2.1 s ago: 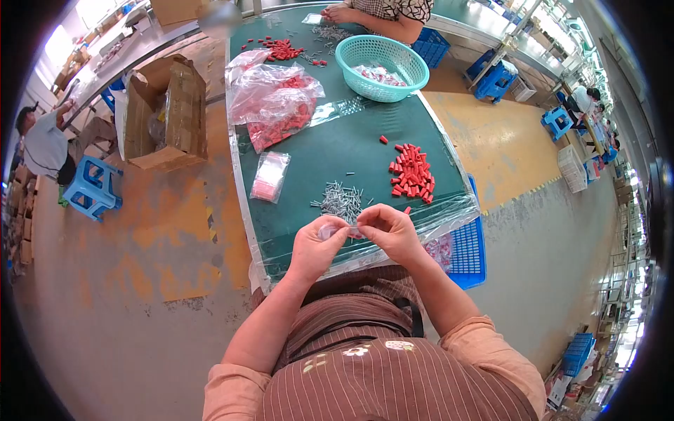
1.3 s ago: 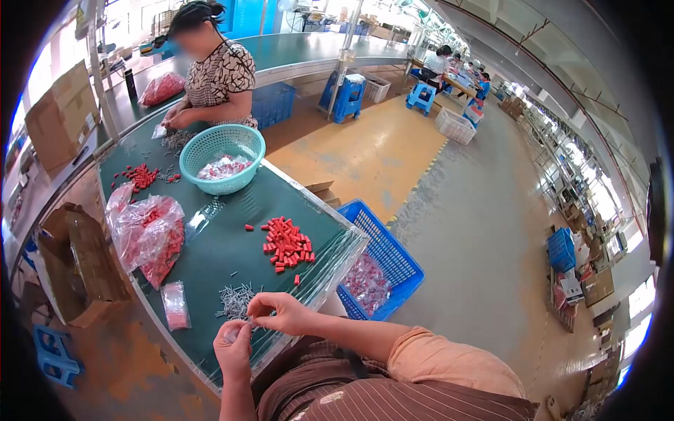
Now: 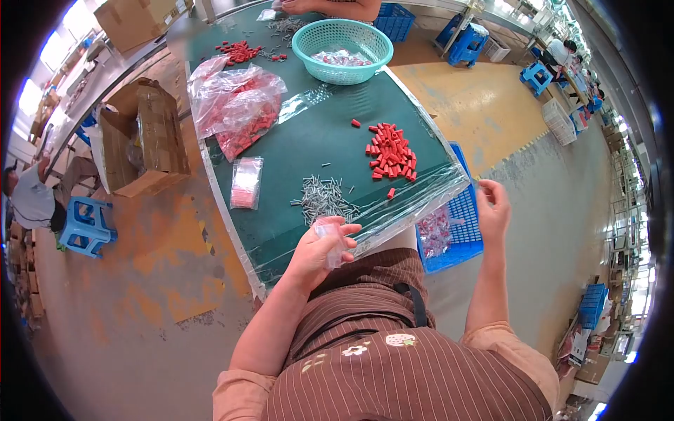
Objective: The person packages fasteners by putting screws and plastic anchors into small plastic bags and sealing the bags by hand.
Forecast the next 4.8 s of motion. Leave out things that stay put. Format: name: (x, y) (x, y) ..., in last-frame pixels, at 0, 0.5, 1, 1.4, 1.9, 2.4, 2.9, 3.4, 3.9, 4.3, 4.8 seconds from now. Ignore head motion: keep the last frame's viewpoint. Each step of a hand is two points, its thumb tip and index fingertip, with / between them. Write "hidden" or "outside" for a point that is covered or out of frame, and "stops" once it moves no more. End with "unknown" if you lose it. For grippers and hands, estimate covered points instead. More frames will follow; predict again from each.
bunch of empty clear zip bags: (331, 238) (325, 230) (330, 231) (326, 232) (321, 235) (325, 247) (314, 232) (313, 233) (317, 236) stops
small clear zip bag: hidden (343, 239) (348, 233) (351, 237) (348, 233) (340, 232) (348, 229) (345, 230) (349, 229) (351, 225) (332, 227)
left hand: (341, 231)/(343, 219) (339, 223)/(342, 233) (345, 224)/(347, 227) (346, 230)/(343, 234) (340, 229)/(336, 239) (316, 221)/(314, 230) (340, 232)/(340, 229) (339, 233)/(335, 235) (342, 237)/(345, 236) (345, 235)/(343, 236) (340, 236)/(338, 239)
right hand: (480, 192)/(482, 182) (353, 247)/(351, 231) (359, 229)/(357, 227) (356, 229)/(357, 228) (353, 231)/(350, 230) (356, 224)/(349, 231) (360, 226)/(355, 234) (357, 230)/(354, 237) (357, 229)/(357, 232) (359, 223)/(365, 216) (362, 231)/(365, 223)

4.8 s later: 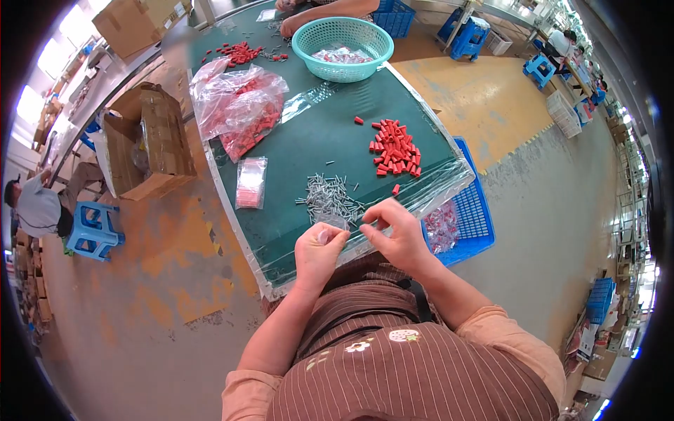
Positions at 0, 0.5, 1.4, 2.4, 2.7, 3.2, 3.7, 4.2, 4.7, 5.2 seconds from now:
bunch of empty clear zip bags: (323, 237) (334, 248) (321, 246) (310, 229) (327, 214) (327, 212) (321, 207) (296, 200) (301, 205) (314, 207)
small clear zip bag: (337, 224) (346, 230) (338, 236) (331, 227) (341, 220) (340, 220) (339, 215) (321, 205) (331, 210) (336, 214)
red plastic anchor: (396, 189) (396, 189) (396, 189) (396, 189) (396, 189) (396, 189) (394, 189) (393, 189) (386, 178) (367, 192)
pinch of silver screws: hidden hidden (361, 204) (357, 186) (339, 206) (336, 214) hidden hidden hidden hidden
left hand: (345, 233)/(343, 237) (351, 241)/(348, 246) (330, 241)/(327, 244) (320, 230)/(315, 234) (332, 213)/(327, 221) (330, 209)/(327, 218) (325, 208)/(322, 215) (315, 206)/(311, 208) (320, 209)/(316, 214) (322, 207)/(318, 211)
right hand: (366, 228)/(369, 220) (358, 238)/(359, 236) (365, 211)/(366, 203) (363, 193)/(362, 192) (341, 211)/(343, 209) (345, 214)/(343, 211) (354, 198)/(348, 194) (400, 187)/(397, 175) (387, 182)/(387, 177) (375, 172)/(373, 169)

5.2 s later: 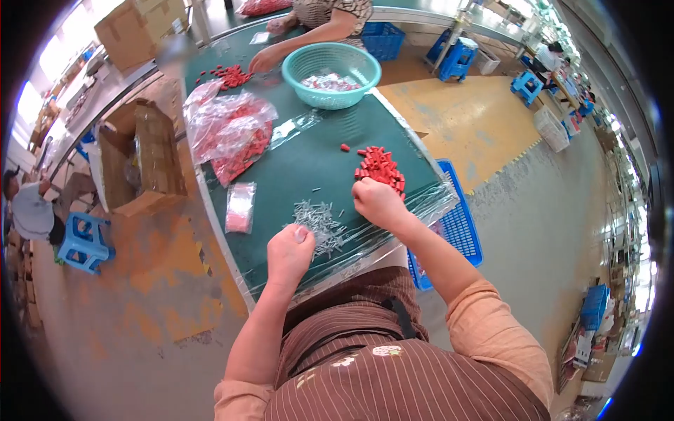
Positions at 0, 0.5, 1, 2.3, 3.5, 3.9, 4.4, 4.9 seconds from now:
bunch of empty clear zip bags: (300, 234) (310, 233) (311, 233) (302, 239) (307, 235) (312, 241) stops
small clear zip bag: (321, 240) (326, 243) (329, 241) (337, 239) hidden hidden hidden hidden
red plastic anchor: (351, 219) (324, 239) hidden hidden hidden hidden hidden hidden
left hand: (308, 233)/(304, 237) (321, 234)/(313, 238) (320, 233)/(315, 239) (325, 236)/(324, 238) (315, 244)/(316, 227) (333, 240)/(327, 211) (328, 237)/(325, 216) (326, 239)/(327, 222)
right hand: (359, 199)/(358, 196) (329, 242)/(324, 235) (335, 241)/(330, 236) (345, 232)/(344, 224) (481, 195)/(483, 190) (365, 248)/(361, 238) (336, 259)/(339, 250) (337, 252)/(338, 250)

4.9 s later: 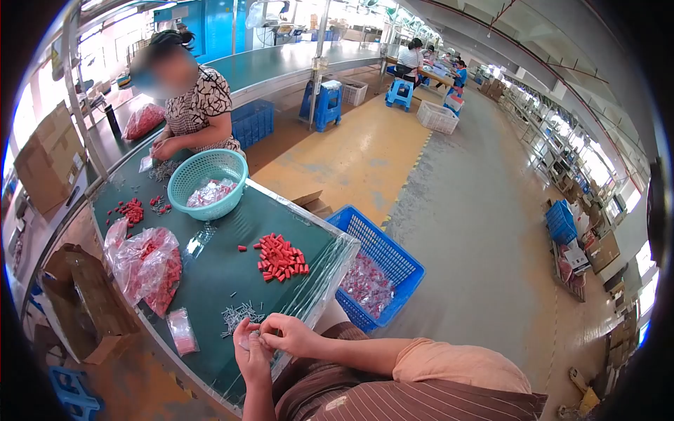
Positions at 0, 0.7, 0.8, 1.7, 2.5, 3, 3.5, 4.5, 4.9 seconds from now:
bunch of empty clear zip bags: (244, 342) (247, 343) (247, 343) (254, 347) (258, 358) (254, 358) (261, 362) (249, 362) (244, 365)
small clear zip bag: (256, 340) (261, 335) (261, 335) (274, 345) (280, 353) (276, 356) (276, 353) (259, 351) (253, 350)
left hand: (252, 334)/(247, 320) (257, 334)/(253, 325) (259, 334)/(255, 325) (267, 342)/(271, 344) (272, 351)/(270, 348) (273, 356)/(273, 356) (275, 353)/(274, 356) (259, 351)/(259, 353) (248, 357)/(250, 358)
right hand: (264, 340)/(265, 338) (267, 332)/(267, 332) (268, 332)/(268, 332) (278, 343)/(279, 343) (284, 351)/(283, 349) (281, 349)/(282, 344) (278, 350)/(278, 345) (265, 349)/(265, 345) (260, 337)/(256, 328)

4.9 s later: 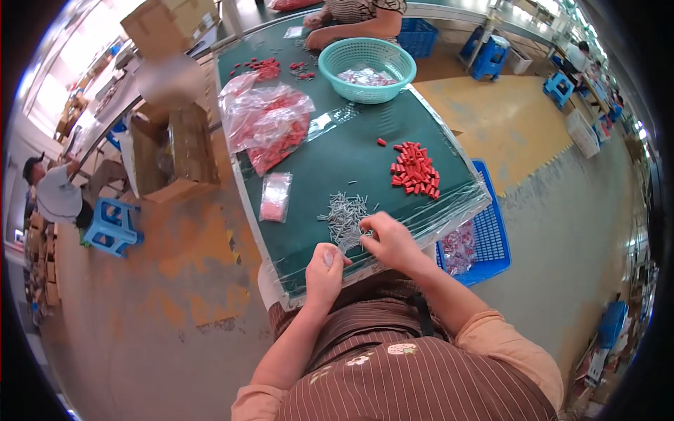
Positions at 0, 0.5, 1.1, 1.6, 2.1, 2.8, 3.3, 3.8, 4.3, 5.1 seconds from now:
bunch of empty clear zip bags: (327, 258) (314, 261) (327, 254) (339, 224) (351, 207) (332, 203) (322, 208) (324, 214) (319, 228) (328, 232)
small clear zip bag: (347, 247) (341, 249) (345, 248) (354, 230) (364, 217) (352, 214) (345, 219) (347, 223) (343, 233) (350, 236)
pinch of silver screws: hidden (345, 209) (361, 207) (355, 220) (364, 209) hidden hidden hidden hidden hidden
silver screw: (352, 182) (352, 182) (352, 182) (352, 182) (352, 182) (352, 182) (352, 182) (352, 182) (346, 179) (338, 188)
left hand: (338, 252)/(339, 254) (328, 256)/(329, 259) (338, 253)/(335, 256) (342, 226)/(335, 231) (353, 209)/(347, 215) (339, 214)/(334, 217) (332, 218)/(330, 223) (334, 222)/(331, 227) (331, 232)/(326, 238) (338, 234)/(332, 240)
right hand: (364, 239)/(364, 227) (349, 211)/(349, 210) (363, 209)/(362, 205) (361, 225)/(361, 219) (371, 209)/(374, 208) (376, 225)/(373, 219) (370, 221)/(373, 219) (376, 226)/(375, 223) (350, 179)/(349, 177) (342, 194)/(340, 187)

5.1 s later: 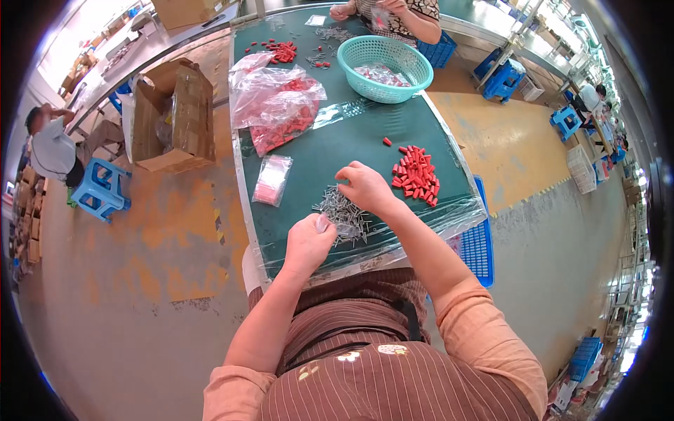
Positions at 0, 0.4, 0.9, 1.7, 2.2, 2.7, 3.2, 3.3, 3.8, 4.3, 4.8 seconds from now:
bunch of empty clear zip bags: (322, 222) (312, 225) (329, 220) (326, 223) (324, 224) (329, 224) (327, 222) (329, 220) (338, 213) (338, 211) (336, 219)
small clear zip bag: (344, 229) (334, 230) (348, 231) (347, 236) (345, 237) (351, 233) (347, 231) (350, 227) (356, 227) (355, 226) (358, 230)
red plastic anchors: hidden hidden hidden hidden hidden hidden (396, 181) (389, 180) (357, 215) (355, 221) (361, 234)
silver screw: (338, 180) (338, 188) (347, 220) hidden hidden hidden hidden hidden hidden hidden hidden
left hand: (333, 226)/(325, 231) (321, 229)/(316, 234) (335, 223)/(327, 228) (338, 226)/(333, 231) (335, 228)/(333, 234) (339, 227)/(331, 232) (336, 225)/(329, 230) (337, 221)/(330, 227) (350, 216)/(341, 223) (349, 215)/(342, 219) (353, 223)/(351, 225)
right hand: (342, 186)/(341, 179) (342, 187)/(342, 187) (357, 225)/(355, 221) (411, 187)/(408, 182) (405, 189)/(407, 185) (402, 187)/(404, 182) (399, 183)/(401, 180) (394, 186)/(395, 180) (360, 221)/(358, 213) (359, 222)/(358, 213) (368, 227)/(366, 220)

